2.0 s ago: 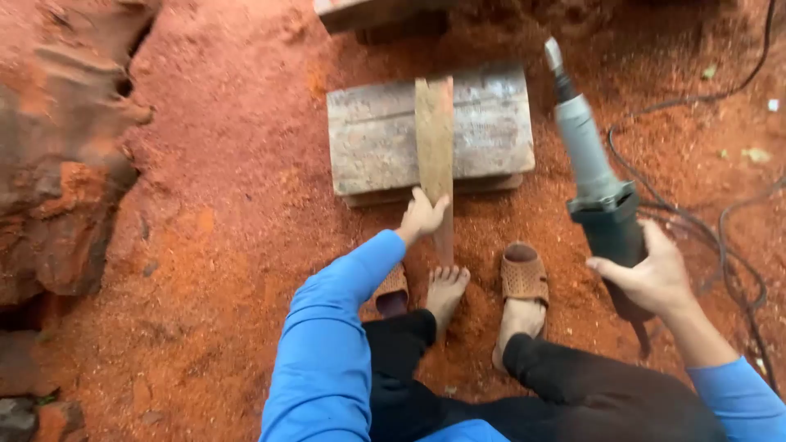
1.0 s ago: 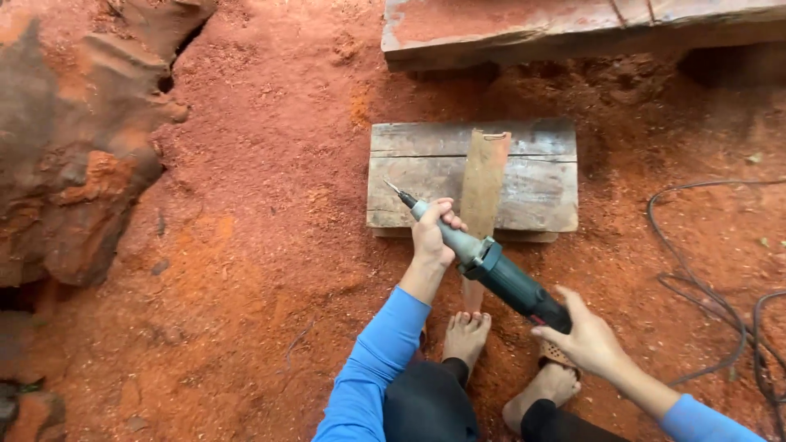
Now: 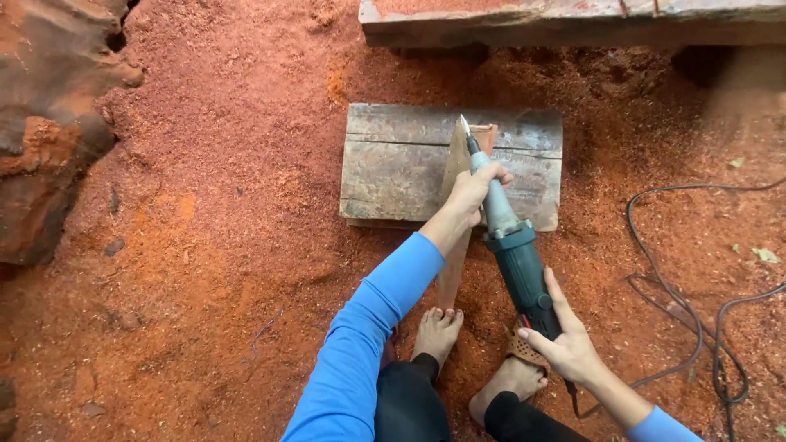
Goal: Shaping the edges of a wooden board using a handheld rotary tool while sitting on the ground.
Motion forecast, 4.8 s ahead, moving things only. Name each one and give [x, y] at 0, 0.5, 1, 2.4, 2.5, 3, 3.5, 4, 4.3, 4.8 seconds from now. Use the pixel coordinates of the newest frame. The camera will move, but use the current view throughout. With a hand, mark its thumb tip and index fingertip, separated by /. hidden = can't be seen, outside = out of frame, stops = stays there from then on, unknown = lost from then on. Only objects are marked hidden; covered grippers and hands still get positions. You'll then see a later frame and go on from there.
right hand: [524, 336]/[546, 271] [525, 332]/[545, 265] [526, 331]/[545, 263] [536, 335]/[551, 264] [536, 334]/[551, 263] [540, 335]/[553, 264] [545, 337]/[553, 264] [548, 338]/[556, 265] [518, 338]/[547, 268] [520, 341]/[541, 272]

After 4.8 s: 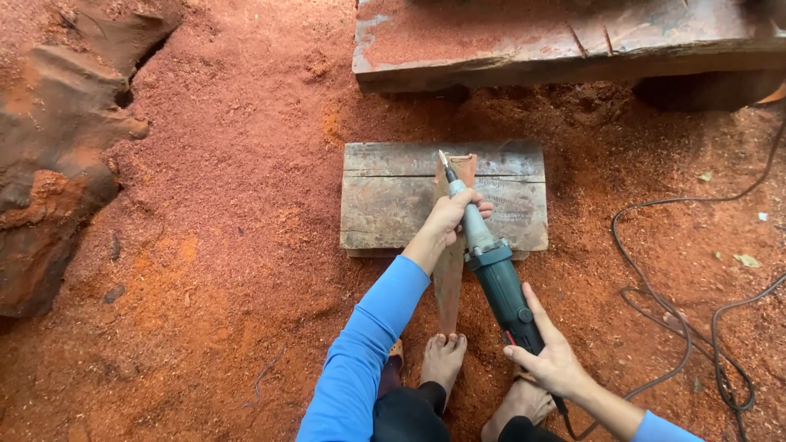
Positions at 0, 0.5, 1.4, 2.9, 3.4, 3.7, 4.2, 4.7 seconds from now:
green and grey rotary tool: [490, 255] [490, 254] [488, 256] [499, 266] [502, 267] [506, 266] [510, 266] [511, 253]
left hand: [474, 196]/[481, 200] [472, 196]/[479, 198] [472, 196]/[479, 199] [472, 211]/[480, 211] [472, 213]/[481, 213] [475, 215]/[484, 216] [475, 216]/[483, 217] [477, 206]/[481, 209]
right hand: [511, 354]/[525, 285] [515, 354]/[525, 282] [516, 355]/[527, 283] [544, 360]/[541, 288] [552, 364]/[546, 287] [561, 363]/[552, 286] [570, 359]/[553, 282] [573, 341]/[555, 265]

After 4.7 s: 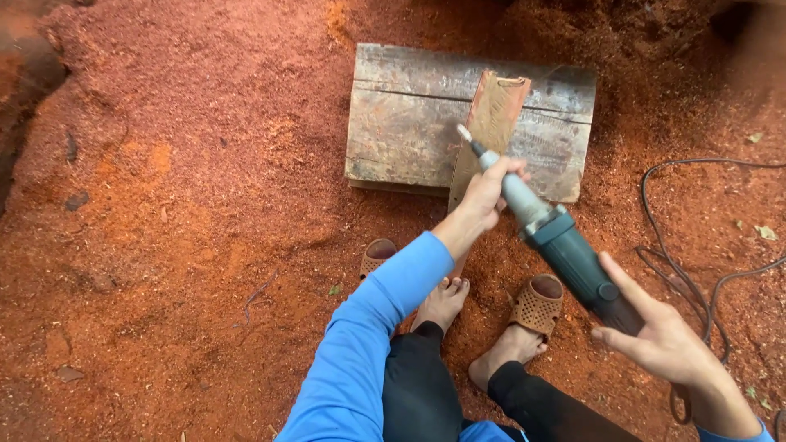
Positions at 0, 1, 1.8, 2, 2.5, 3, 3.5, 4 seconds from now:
green and grey rotary tool: [550, 228] [548, 210] [544, 212] [545, 214] [543, 227] [542, 237] [552, 225] [550, 230]
left hand: [520, 165]/[521, 166] [510, 147]/[519, 149] [502, 148]/[516, 153] [509, 154]/[518, 156] [503, 170]/[507, 174] [501, 183]/[509, 182] [514, 167]/[525, 167] [510, 172]/[519, 174]
right hand: [602, 338]/[600, 252] [611, 314]/[601, 230] [617, 317]/[602, 232] [620, 316]/[604, 232] [623, 327]/[601, 244] [628, 335]/[599, 255] [620, 329]/[607, 246] [624, 332]/[603, 248]

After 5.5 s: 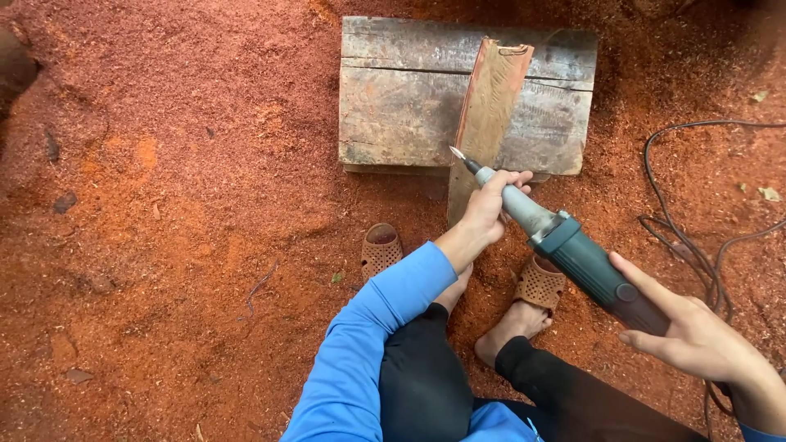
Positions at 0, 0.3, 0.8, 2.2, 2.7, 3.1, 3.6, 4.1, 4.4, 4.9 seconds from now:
green and grey rotary tool: [558, 236] [557, 236] [556, 237] [580, 200] [574, 205] [570, 202] [502, 229] [571, 257] [669, 275] [779, 330]
tapered wooden board: [480, 142] [480, 142] [480, 142] [480, 142] [480, 142] [480, 142] [480, 142] [491, 174] [500, 182] [490, 176]
left hand: [512, 176]/[521, 174] [511, 178]/[521, 175] [510, 180]/[521, 178] [539, 134]/[540, 129] [536, 139]/[540, 136] [541, 128]/[544, 128] [542, 161]/[541, 163] [499, 156]/[465, 128] [520, 190]/[491, 167] [532, 181]/[487, 138]
right hand: [642, 342]/[614, 255] [641, 338]/[612, 253] [640, 337]/[612, 252] [650, 306]/[638, 220] [637, 312]/[630, 230] [607, 311]/[619, 226] [471, 306]/[476, 266] [516, 338]/[531, 297] [586, 343]/[606, 302] [659, 395]/[659, 342]

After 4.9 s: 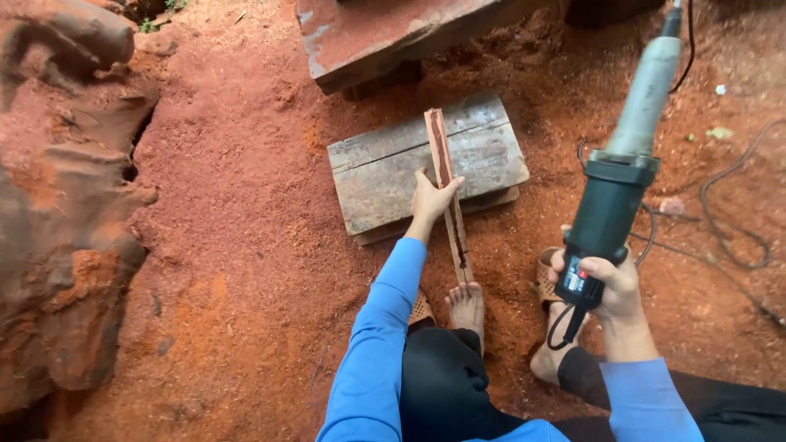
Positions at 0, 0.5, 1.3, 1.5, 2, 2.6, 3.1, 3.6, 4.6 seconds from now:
green and grey rotary tool: [620, 171] [676, 153] [643, 136] [642, 136] [648, 145] [510, 234] [501, 212] [498, 216] [503, 226]
tapered wooden board: [447, 196] [449, 195] [446, 192] [452, 206] [435, 186] [434, 177] stops
left hand: [465, 180]/[428, 169] [455, 187]/[440, 182] [457, 190]/[432, 190] [445, 193]/[436, 185] [423, 190]/[420, 169] [464, 182]/[473, 189] [455, 181]/[463, 180] [455, 191]/[461, 190] [460, 200]/[465, 200]
right hand: [583, 265]/[567, 229] [633, 269]/[613, 222] [641, 266]/[600, 221] [645, 262]/[602, 213] [651, 264]/[621, 208] [565, 283]/[542, 220] [564, 249]/[526, 198] [555, 248]/[519, 202] [560, 258]/[524, 211]

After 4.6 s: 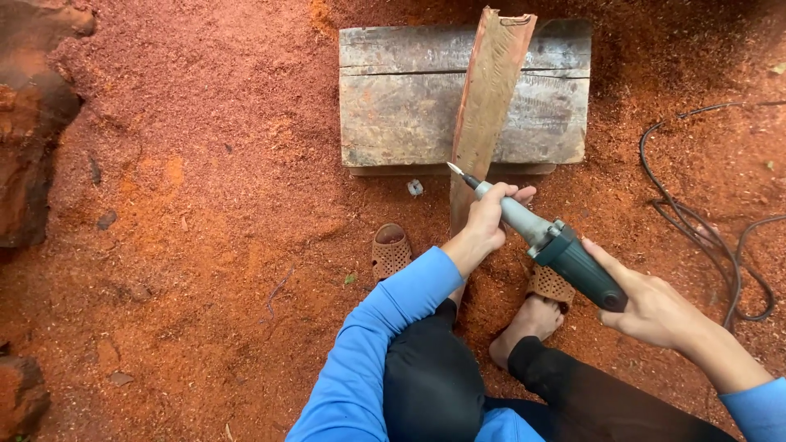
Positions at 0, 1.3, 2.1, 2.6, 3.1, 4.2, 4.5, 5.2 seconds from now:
green and grey rotary tool: [554, 246] [549, 254] [560, 226] [559, 245] [563, 251] [724, 270] [739, 276] [707, 259]
tapered wooden board: [478, 133] [478, 133] [478, 133] [478, 133] [478, 133] [461, 114] [458, 125] [452, 125]
left hand: [510, 190]/[514, 188] [502, 204]/[507, 202] [516, 170]/[520, 168] [512, 194]/[515, 194] [523, 189]/[527, 187] [493, 139]/[492, 73] [463, 150]/[501, 89] [498, 115]/[435, 82]
right hand: [611, 317]/[588, 239] [611, 318]/[581, 246] [621, 292]/[594, 216] [627, 308]/[592, 236] [612, 323]/[588, 246] [682, 318]/[673, 269] [694, 320]/[683, 271] [667, 308]/[656, 262]

